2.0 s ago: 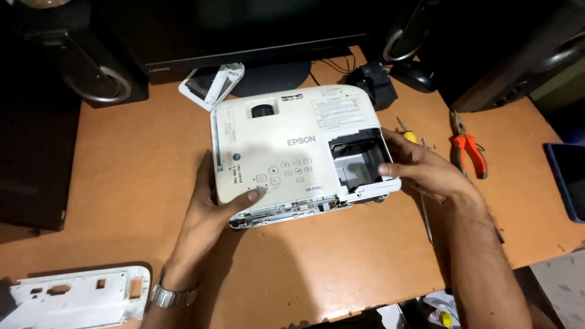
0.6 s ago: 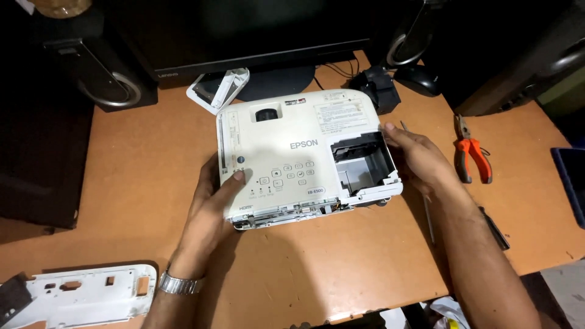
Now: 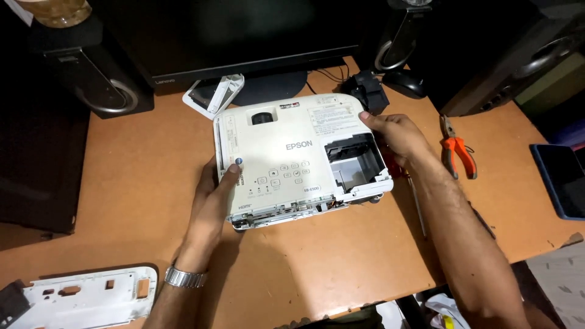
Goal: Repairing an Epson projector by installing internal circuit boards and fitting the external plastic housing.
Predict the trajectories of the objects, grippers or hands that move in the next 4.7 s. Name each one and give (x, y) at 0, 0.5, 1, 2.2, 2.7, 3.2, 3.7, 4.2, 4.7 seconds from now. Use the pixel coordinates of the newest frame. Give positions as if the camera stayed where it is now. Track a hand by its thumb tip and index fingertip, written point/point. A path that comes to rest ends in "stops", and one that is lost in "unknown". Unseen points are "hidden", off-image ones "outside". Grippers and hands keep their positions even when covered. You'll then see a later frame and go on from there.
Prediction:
left hand: (238, 163)/(223, 154) (248, 141)/(227, 142) (241, 119)/(226, 125) (273, 149)/(237, 131) (272, 150)/(237, 130) (258, 141)/(216, 141) (264, 143)/(226, 139) (247, 154)/(209, 129) (245, 159)/(211, 132)
right hand: (357, 113)/(359, 125) (347, 98)/(358, 116) (343, 100)/(345, 110) (360, 110)/(360, 105) (361, 150)/(367, 150) (371, 136)/(366, 153) (372, 191)/(374, 146) (375, 218)/(396, 141) (371, 222)/(396, 143)

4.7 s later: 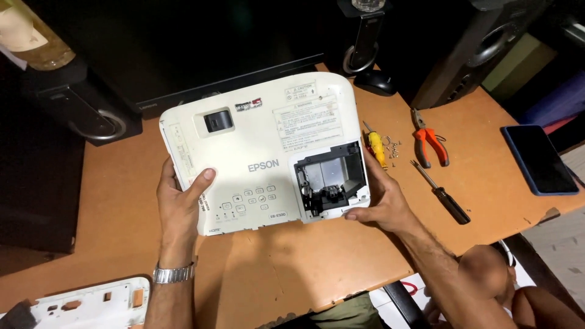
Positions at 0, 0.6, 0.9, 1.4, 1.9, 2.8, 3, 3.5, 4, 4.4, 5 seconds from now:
white Epson projector: (265, 156) (267, 156) (269, 156) (271, 158) (271, 164) (263, 173) (264, 172) (272, 168) (272, 171) (277, 169) (277, 169)
left hand: (216, 170)/(186, 148) (215, 169)/(183, 146) (216, 170)/(183, 145) (214, 165)/(190, 150) (212, 163)/(199, 161) (219, 161)/(203, 170) (221, 159)/(203, 170) (218, 163)/(202, 171) (175, 193)/(162, 174) outside/(33, 302) outside/(2, 314)
right hand: (341, 217)/(358, 141) (340, 215)/(358, 142) (344, 214)/(361, 142) (347, 202)/(350, 147) (347, 189)/(345, 153) (333, 189)/(330, 154) (334, 189)/(332, 155) (342, 187)/(337, 158) (330, 191)/(328, 173) (350, 185)/(344, 167) (338, 189)/(337, 163)

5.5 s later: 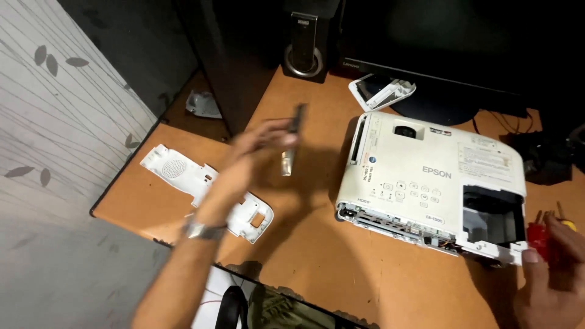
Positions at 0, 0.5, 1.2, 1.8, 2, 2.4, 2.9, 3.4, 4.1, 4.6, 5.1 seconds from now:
black rectangular air filter: (294, 137) (367, 120) (351, 136) (343, 121) (346, 124) (357, 127) (356, 134) (356, 138) stops
left hand: (285, 143)/(293, 125) (351, 111)/(372, 119) (347, 113)/(355, 113) (335, 117)/(343, 113) (342, 129)/(348, 118) (348, 138)/(348, 131) (355, 142)/(353, 135) (355, 143)/(355, 138) stops
right hand: (526, 247)/(547, 227) (411, 169)/(411, 158) (357, 126)/(356, 119) (349, 120)/(348, 112) (351, 123)/(351, 114) (357, 117)/(365, 115) (350, 128)/(358, 126) (351, 130)/(360, 126) stops

